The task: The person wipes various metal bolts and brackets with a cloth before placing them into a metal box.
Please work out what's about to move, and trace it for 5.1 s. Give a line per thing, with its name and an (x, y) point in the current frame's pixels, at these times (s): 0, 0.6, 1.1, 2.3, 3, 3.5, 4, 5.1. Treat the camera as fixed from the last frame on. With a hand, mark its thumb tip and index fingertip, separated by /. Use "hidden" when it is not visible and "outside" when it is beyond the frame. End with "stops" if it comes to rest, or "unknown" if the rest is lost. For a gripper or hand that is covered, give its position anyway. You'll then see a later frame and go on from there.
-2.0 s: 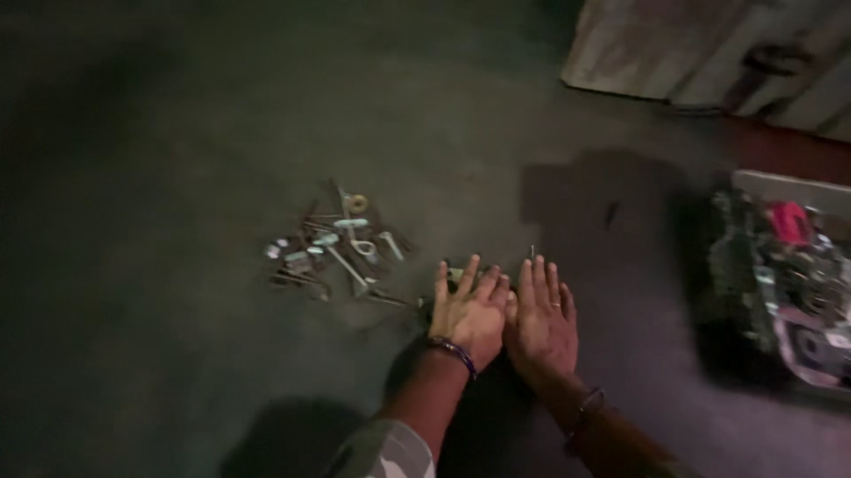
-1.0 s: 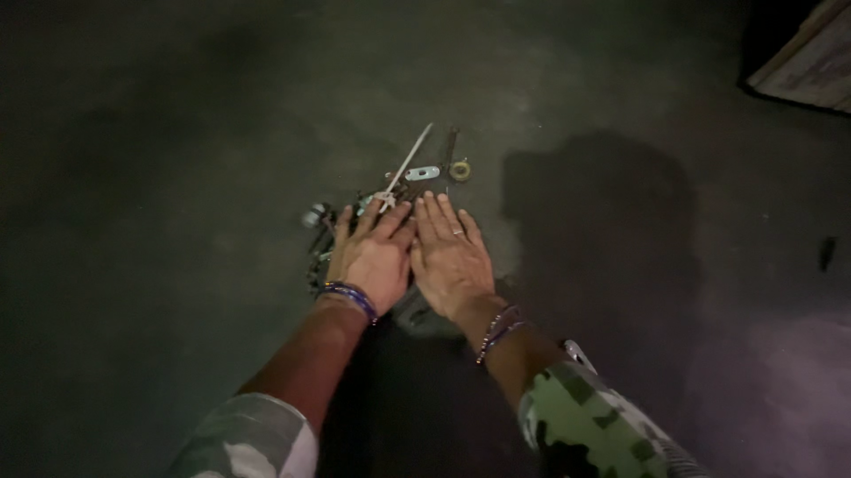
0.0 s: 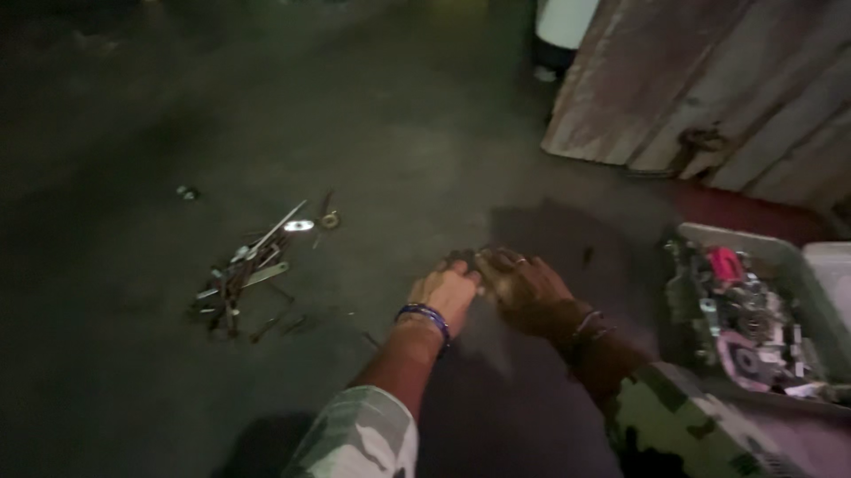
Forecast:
metal box with hinged lid: (758, 316) (771, 386) outside (547, 261) (531, 260) (505, 251) stops
pile of bolts, nails and small hardware: (242, 281) (242, 281) (242, 281) (242, 281) (242, 281) (242, 281) (255, 290) (195, 313)
left hand: (463, 292)/(474, 278) (577, 337)/(606, 332) (605, 417)/(665, 406) (416, 291)/(421, 281) (374, 322)/(380, 296) (441, 322)/(439, 320) (268, 346)/(279, 325) (199, 312)/(196, 274)
right hand: (487, 288)/(483, 259) (657, 353)/(675, 337) outside (449, 273)/(454, 263) (444, 291)/(445, 273) (441, 348)/(440, 346) (347, 312)/(353, 301) (212, 301)/(205, 254)

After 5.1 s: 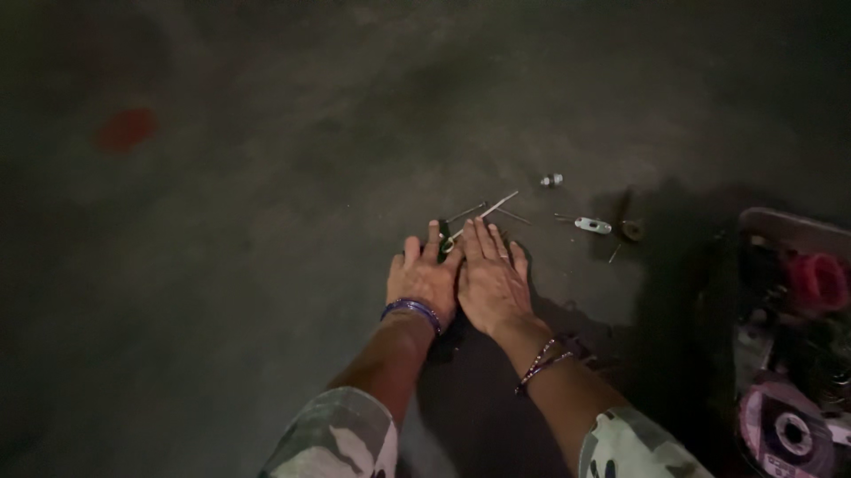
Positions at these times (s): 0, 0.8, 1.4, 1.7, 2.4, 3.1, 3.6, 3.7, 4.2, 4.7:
pile of bolts, nails and small hardware: (452, 272) (463, 258) (521, 299) (471, 371) stops
left hand: (455, 272)/(462, 238) (510, 278)/(545, 242) (528, 239)/(555, 229) (523, 258)/(558, 249) (523, 237)/(538, 228) (539, 249)/(578, 249) (543, 281)/(578, 274) (549, 285)/(577, 283) (532, 311)/(565, 328) (515, 288)/(545, 302)
right hand: (466, 267)/(474, 223) (543, 264)/(565, 229) (534, 263)/(561, 230) (526, 247)/(559, 225) (531, 263)/(560, 246) (554, 292)/(604, 257) (555, 287)/(596, 270) (540, 289)/(583, 278) (517, 305)/(556, 308) (534, 333)/(551, 338)

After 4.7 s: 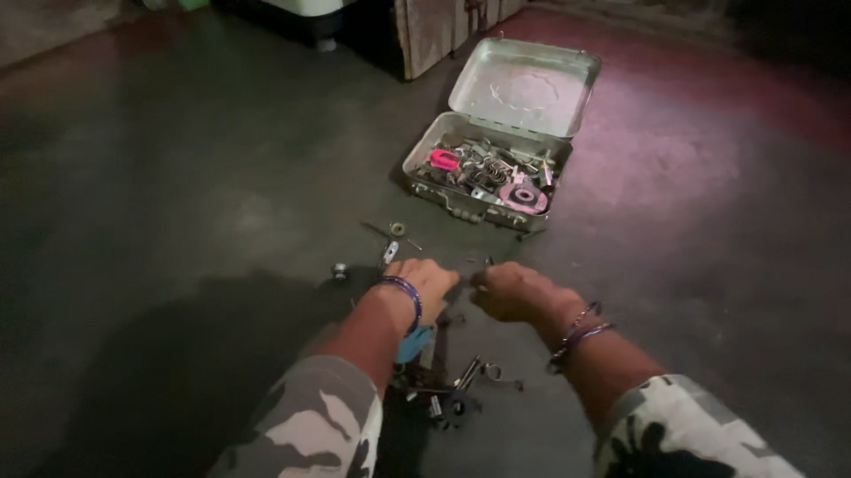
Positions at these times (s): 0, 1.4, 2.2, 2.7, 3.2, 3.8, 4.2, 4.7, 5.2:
blue cloth: (414, 345) hidden hidden (417, 212) (414, 227) (427, 270) (436, 243) (436, 263) (404, 258)
small silver oblong plate: (391, 251) (391, 251) (391, 251) (391, 251) (391, 251) (408, 245) (403, 221) stops
left hand: (440, 304)/(453, 285) (465, 247)/(486, 221) (481, 214)/(490, 217) (410, 174)/(403, 165) (404, 200)/(408, 196) (430, 254)/(451, 245) (412, 243)/(443, 216) (418, 261)/(435, 257) (404, 255)/(398, 240)
right hand: (477, 300)/(477, 292) (509, 279)/(529, 255) (521, 288)/(532, 296) (530, 233)/(528, 263) (545, 243)/(545, 249) (480, 269)/(479, 259) (490, 251)/(509, 234) (475, 257)/(472, 246) (493, 282)/(476, 279)

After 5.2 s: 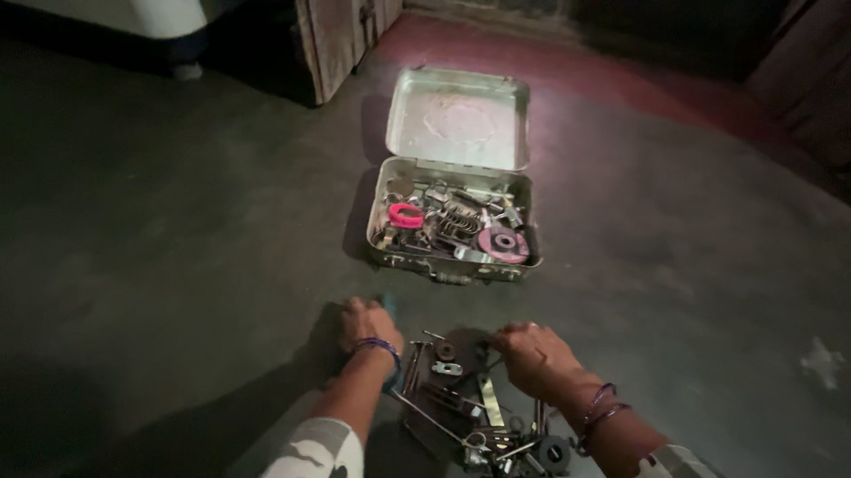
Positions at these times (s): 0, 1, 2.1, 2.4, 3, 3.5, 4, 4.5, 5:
blue cloth: (388, 332) (469, 361) hidden hidden (513, 251) (498, 275) (486, 282) (482, 283) (410, 318)
small metal bolt: hidden (546, 364) (509, 337) (513, 309) (524, 242) (516, 235) (499, 237) (501, 237) (450, 268)
left hand: (388, 329)/(373, 312) (473, 324)/(474, 309) (433, 274)/(443, 261) (424, 299)/(448, 272) (504, 256)/(522, 235) (509, 241)/(502, 232) (495, 242)/(488, 235) (491, 244)/(489, 239) (432, 292)/(433, 284)
right hand: (514, 348)/(492, 346) (575, 375)/(570, 376) (518, 355)/(521, 351) (499, 313)/(506, 306) (517, 250)/(506, 249) (513, 241)/(514, 248) (503, 244)/(498, 245) (496, 259)/(493, 258) (461, 276)/(461, 275)

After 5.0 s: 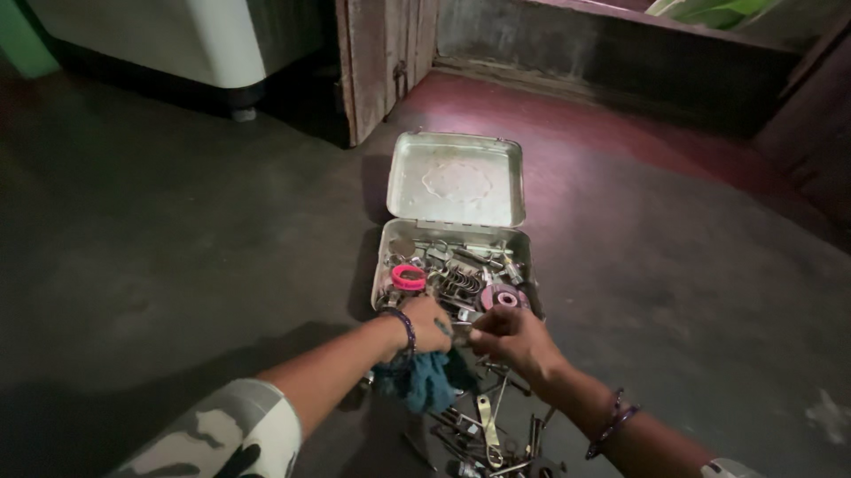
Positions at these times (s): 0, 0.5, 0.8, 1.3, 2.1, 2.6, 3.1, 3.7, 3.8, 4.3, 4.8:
blue cloth: (423, 374) (407, 375) (409, 366) (434, 351) (474, 327) (430, 317) (333, 377) (324, 365) stops
small metal bolt: (463, 325) (443, 341) (450, 335) (465, 336) (487, 337) (442, 319) (403, 309) (379, 259) (380, 262) hidden hidden
left hand: (445, 348)/(447, 339) (438, 346)/(436, 323) (436, 336)/(447, 325) (457, 332)/(485, 311) (475, 331)/(488, 317) (431, 319)/(435, 309) (361, 360)/(365, 339) (368, 266)/(367, 254) (370, 267)/(366, 252) (374, 268)/(379, 253) (413, 315)/(429, 300)
right hand: (473, 335)/(473, 333) (442, 347)/(441, 353) (446, 346)/(445, 345) (468, 343)/(462, 340) (491, 335)/(485, 339) (439, 317)/(436, 331) (406, 307)/(411, 308) (379, 268)/(388, 263) (375, 265)/(384, 262) (388, 272)/(388, 259) (435, 314)/(434, 305)

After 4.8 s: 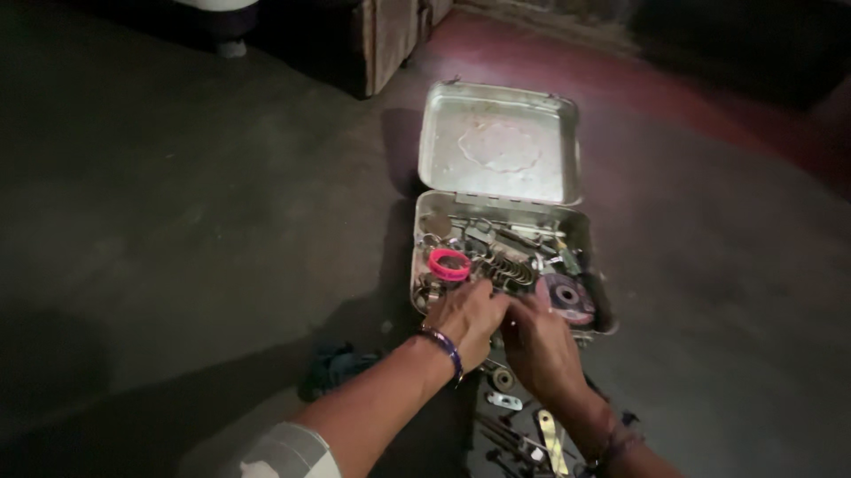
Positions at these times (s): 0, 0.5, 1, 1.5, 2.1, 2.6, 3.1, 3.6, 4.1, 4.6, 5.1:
blue cloth: (339, 372) (339, 372) (339, 372) (339, 372) (339, 372) (339, 372) (339, 372) (360, 383) (418, 343) (598, 401) (562, 384)
flat brass-coloured metal bracket: (552, 442) hidden hidden hidden hidden (563, 403) (572, 413) (561, 400) (552, 382) (573, 402) (554, 396)
left hand: (479, 328)/(497, 309) (479, 403)/(496, 373) (513, 405)/(533, 392) (542, 432)/(551, 423) (569, 444)/(561, 420) (586, 390)/(583, 393) (542, 403)/(538, 401) (410, 400)/(394, 350) (416, 345)/(396, 339) (597, 391)/(579, 381) (568, 370)/(538, 365)
right hand: (505, 327)/(504, 315) (535, 418)/(525, 373) (586, 442)/(574, 417) (621, 457)/(610, 428) (646, 438)/(634, 420) (604, 468)/(603, 433) (625, 464)/(614, 464) (608, 446)/(591, 447) (596, 434)/(593, 440) (605, 440)/(602, 439) (590, 437)/(592, 443)

